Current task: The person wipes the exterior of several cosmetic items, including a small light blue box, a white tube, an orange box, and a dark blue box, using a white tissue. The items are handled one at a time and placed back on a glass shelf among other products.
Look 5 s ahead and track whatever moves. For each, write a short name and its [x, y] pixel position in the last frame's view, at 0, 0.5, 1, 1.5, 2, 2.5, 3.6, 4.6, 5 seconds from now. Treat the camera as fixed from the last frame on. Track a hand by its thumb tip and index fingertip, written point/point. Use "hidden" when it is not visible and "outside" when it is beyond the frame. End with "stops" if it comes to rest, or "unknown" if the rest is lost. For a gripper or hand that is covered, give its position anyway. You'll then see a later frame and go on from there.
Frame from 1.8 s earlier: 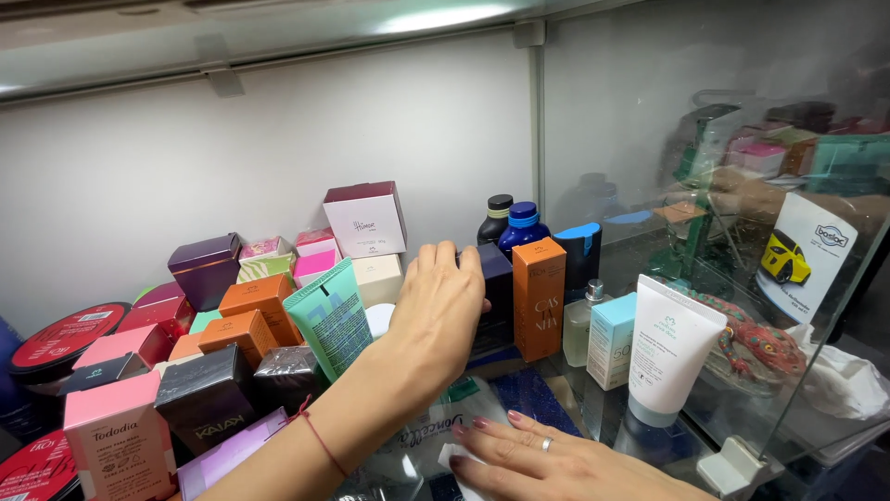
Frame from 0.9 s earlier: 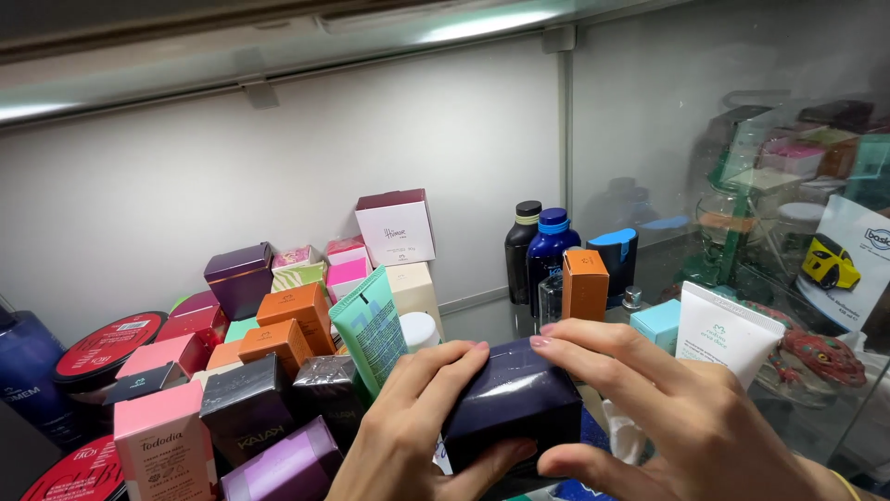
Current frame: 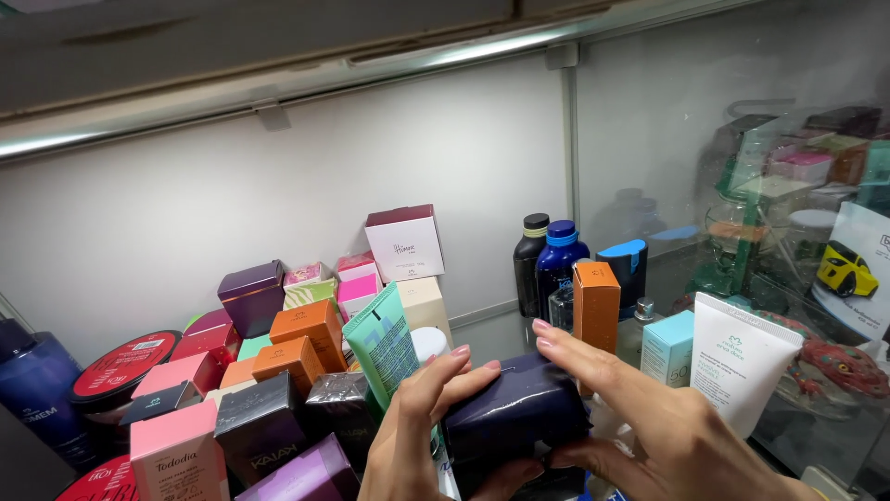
dark blue Homem box: [515, 424] [491, 415] [491, 405] [491, 397] [498, 396] [507, 407] [525, 328] stops
plastic-wrapped cream soap bar: hidden hidden hidden hidden hidden hidden [559, 448] [504, 453] [490, 420]
white tissue: [626, 443] hidden hidden hidden hidden hidden [613, 495] [519, 417] [470, 488]
left hand: [543, 458]/[466, 356] [519, 479]/[544, 467] [505, 440]/[488, 362] [531, 452]/[453, 360] [555, 478]/[464, 388] [549, 481]/[488, 401] [528, 492]/[494, 394] [490, 411]/[504, 379] [461, 387]/[490, 390]
right hand: [562, 454]/[540, 348] outside/[549, 459] [571, 436]/[549, 436] [559, 439]/[538, 439] [541, 395]/[510, 400] [511, 364]/[507, 379] [559, 353]/[545, 366] [534, 422]/[495, 416] outside

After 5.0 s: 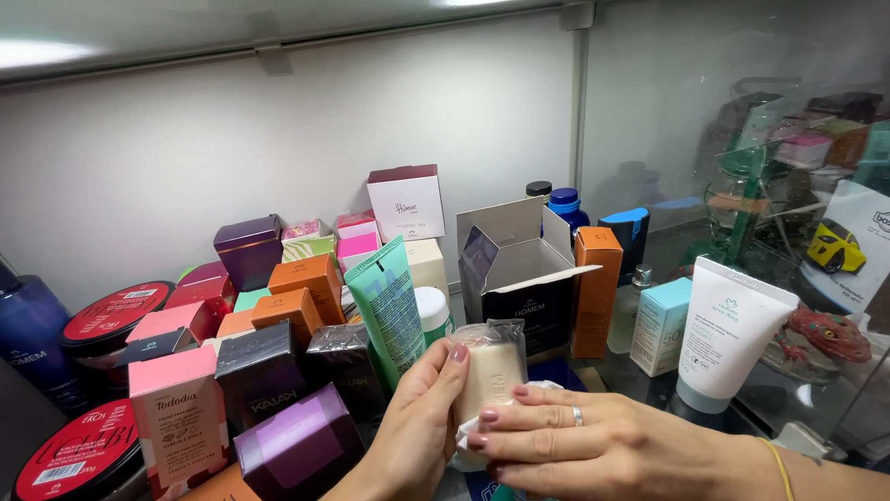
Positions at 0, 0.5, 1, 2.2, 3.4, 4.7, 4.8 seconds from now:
plastic-wrapped cream soap bar: [489, 381] [501, 424] [484, 393] [475, 385] [495, 417] [493, 401] [500, 396]
white tissue: [473, 440] [474, 340] [475, 373] [448, 453] [555, 411] [572, 423] [577, 412]
left hand: [462, 349]/[490, 353] [496, 368]/[518, 331] [460, 345]/[492, 334] [449, 329]/[532, 360] [484, 356]/[518, 362] [463, 362]/[493, 348] [475, 368]/[504, 339]
right hand: [546, 491]/[494, 469] [520, 416]/[481, 352] [554, 442]/[493, 403] outside/[476, 476] [606, 377]/[513, 352] [499, 456]/[485, 390] [505, 437]/[477, 368]

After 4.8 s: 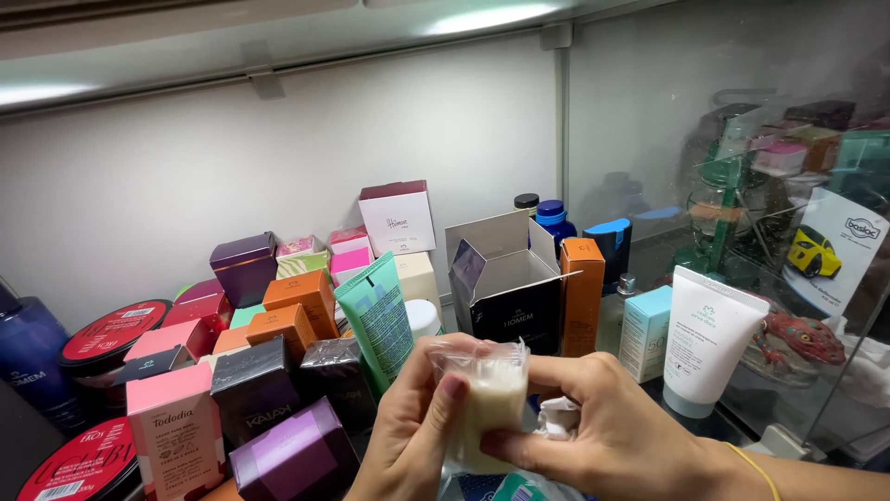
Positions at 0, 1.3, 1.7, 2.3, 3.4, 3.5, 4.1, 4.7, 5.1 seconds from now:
dark blue Homem box: [512, 303] [499, 359] [501, 381] [485, 383] [475, 386] [475, 384] [480, 393] [483, 386] [517, 377]
plastic-wrapped cream soap bar: [484, 404] [527, 247] [509, 281] [490, 293] [464, 324] [475, 341] hidden hidden hidden
white tissue: [558, 417] [597, 264] [580, 284] [570, 295] [519, 284] [509, 316] [490, 328] [497, 348] [656, 399]
left hand: [458, 377]/[488, 348] [517, 434]/[552, 422] [503, 420]/[484, 384] [484, 425]/[470, 340] [504, 431]/[464, 350] [497, 424]/[462, 347] [503, 423]/[463, 342] [505, 418]/[471, 334] [508, 425]/[512, 359]
right hand: [489, 443]/[463, 376] [529, 289]/[576, 252] [510, 305]/[551, 280] [495, 317]/[514, 287] [466, 328]/[489, 298] [496, 343]/[499, 319] [474, 399]/[479, 376] [508, 360]/[493, 383] [575, 422]/[542, 322]

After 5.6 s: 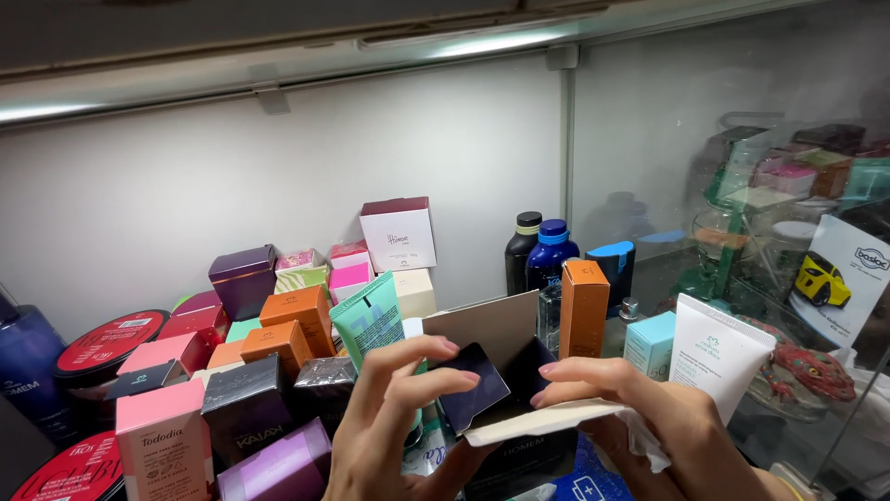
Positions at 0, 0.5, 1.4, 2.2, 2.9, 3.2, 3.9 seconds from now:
dark blue Homem box: [509, 411] [524, 421] [517, 409] [505, 403] [503, 414] [496, 424] [508, 434]
white tissue: [644, 438] [679, 434] [610, 436] [623, 397] hidden hidden [472, 377]
left hand: [477, 429]/[469, 380] [484, 426]/[471, 379] [517, 446]/[496, 373] [505, 443]/[484, 363] [522, 476]/[459, 359] [517, 475]/[463, 356] [520, 488]/[442, 328]
right hand: [586, 416]/[549, 367] [599, 393]/[601, 356] [543, 440]/[534, 351] [588, 394]/[562, 339] [516, 450]/[480, 392] [517, 453]/[475, 394] [486, 400]/[438, 358]

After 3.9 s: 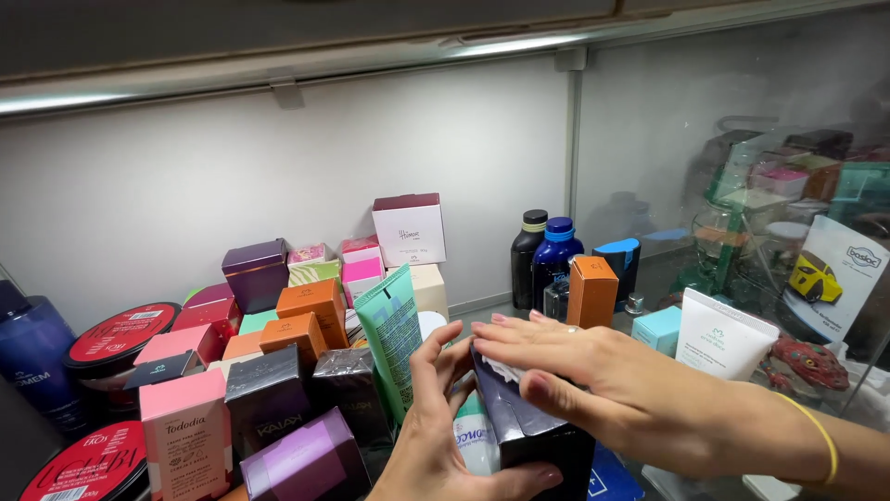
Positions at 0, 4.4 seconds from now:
dark blue Homem box: [534, 424] [519, 404]
left hand: [549, 476]/[465, 323] [534, 438]/[460, 318]
right hand: [523, 389]/[465, 351] outside

